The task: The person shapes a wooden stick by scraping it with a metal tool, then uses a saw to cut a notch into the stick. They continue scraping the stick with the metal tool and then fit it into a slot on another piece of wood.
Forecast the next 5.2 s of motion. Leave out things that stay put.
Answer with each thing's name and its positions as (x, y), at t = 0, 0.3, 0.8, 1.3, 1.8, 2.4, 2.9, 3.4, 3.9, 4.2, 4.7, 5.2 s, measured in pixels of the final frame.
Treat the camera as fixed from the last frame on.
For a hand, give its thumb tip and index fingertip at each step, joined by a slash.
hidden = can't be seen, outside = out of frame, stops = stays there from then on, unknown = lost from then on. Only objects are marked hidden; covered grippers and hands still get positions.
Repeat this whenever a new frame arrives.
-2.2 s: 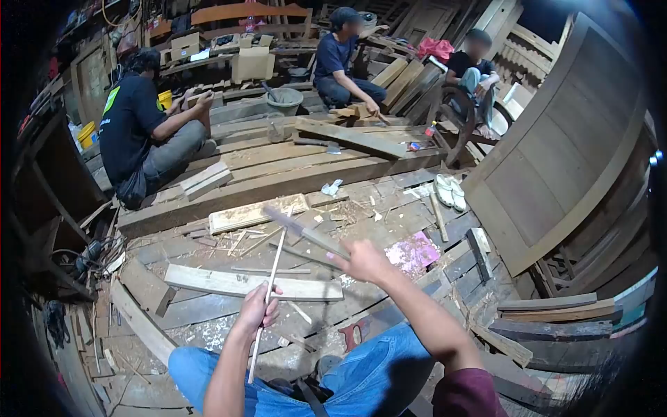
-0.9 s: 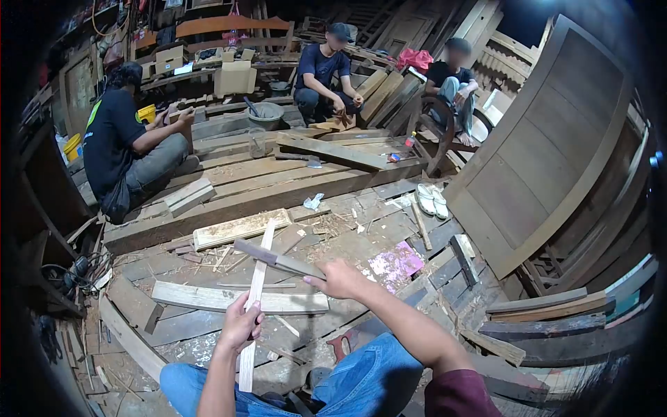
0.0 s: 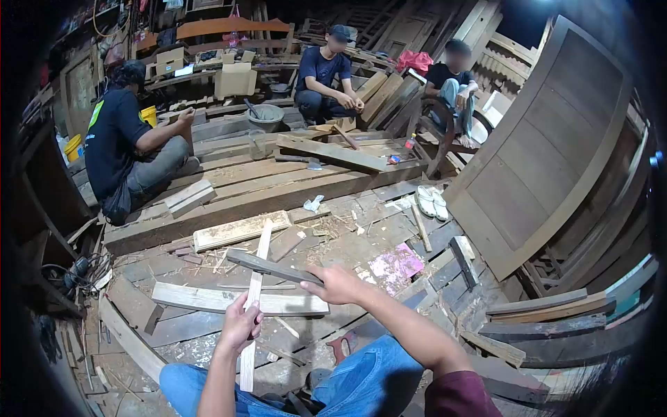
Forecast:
long flat metal file: (277, 270) (291, 250) (285, 267) (285, 270) (282, 264) (281, 278) (294, 255) (282, 245) (276, 250) (272, 268) (283, 255) (280, 261)
left hand: (259, 303)/(261, 295) (259, 301)/(262, 294) (264, 305)/(259, 285) (269, 306)/(268, 302) (259, 299)/(266, 295) (258, 298)/(269, 307) (266, 300)/(275, 311) (248, 300)/(257, 312) (246, 306)/(254, 317) (250, 308)/(255, 316) (259, 318)/(258, 319) (243, 310)/(252, 302)
right hand: (305, 287)/(304, 266) (313, 272)/(309, 248) (311, 286)/(311, 267) (311, 288)/(313, 276) (309, 282)/(311, 267) (310, 289)/(305, 273) (318, 274)/(318, 256) (301, 268)/(300, 252) (296, 267)/(299, 256) (298, 282)/(298, 268) (304, 279)/(312, 270) (305, 285)/(309, 272)

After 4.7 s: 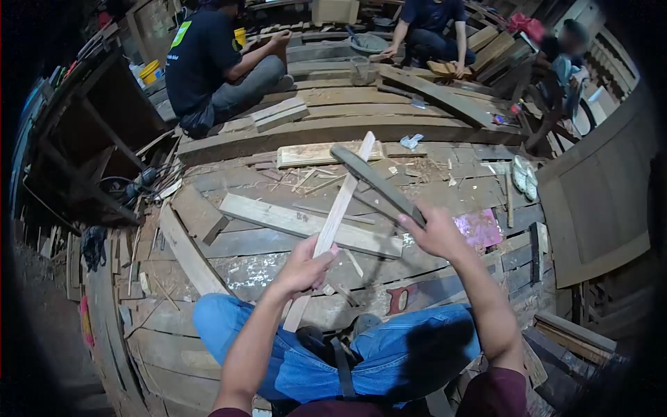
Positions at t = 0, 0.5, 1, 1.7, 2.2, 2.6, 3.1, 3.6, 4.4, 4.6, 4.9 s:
thin pale wooden stick: (328, 229) (328, 227) (328, 238) (324, 227) (333, 216) (331, 217) (343, 218) (345, 211) (411, 155) outside hidden
long flat metal file: (382, 186) (378, 192) (373, 207) (360, 208) (361, 204) (358, 212) (391, 178) (380, 190) (439, 158) (553, 50) hidden
left hand: (337, 251)/(336, 253) (321, 238)/(333, 231) (336, 254)/(323, 241) (329, 248)/(329, 238) (328, 246)/(334, 230) (328, 243)/(336, 234) (336, 254)/(340, 231) (339, 251)/(341, 230) (385, 233)/(387, 206) unknown
right hand: (400, 218)/(409, 211) (400, 225)/(406, 212) (395, 231)/(403, 219) (385, 232)/(393, 221) (382, 231)/(392, 222) (378, 242)/(388, 235) (400, 215)/(413, 219) (399, 224)/(410, 225) (457, 205)/(462, 206) (622, 120)/(602, 135) unknown

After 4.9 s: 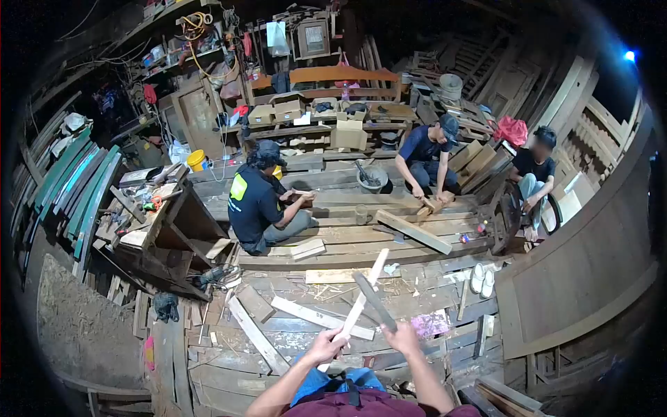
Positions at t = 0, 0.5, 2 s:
thin pale wooden stick: (355, 311) (325, 277) (256, 265)
long flat metal file: (376, 303) (341, 282) (276, 261)
left hand: (348, 340)/(348, 328) (306, 308)/(312, 297) (251, 283)/(255, 277)
right hand: (382, 328)/(390, 328) (338, 305)/(347, 307) (279, 279)/(287, 281)

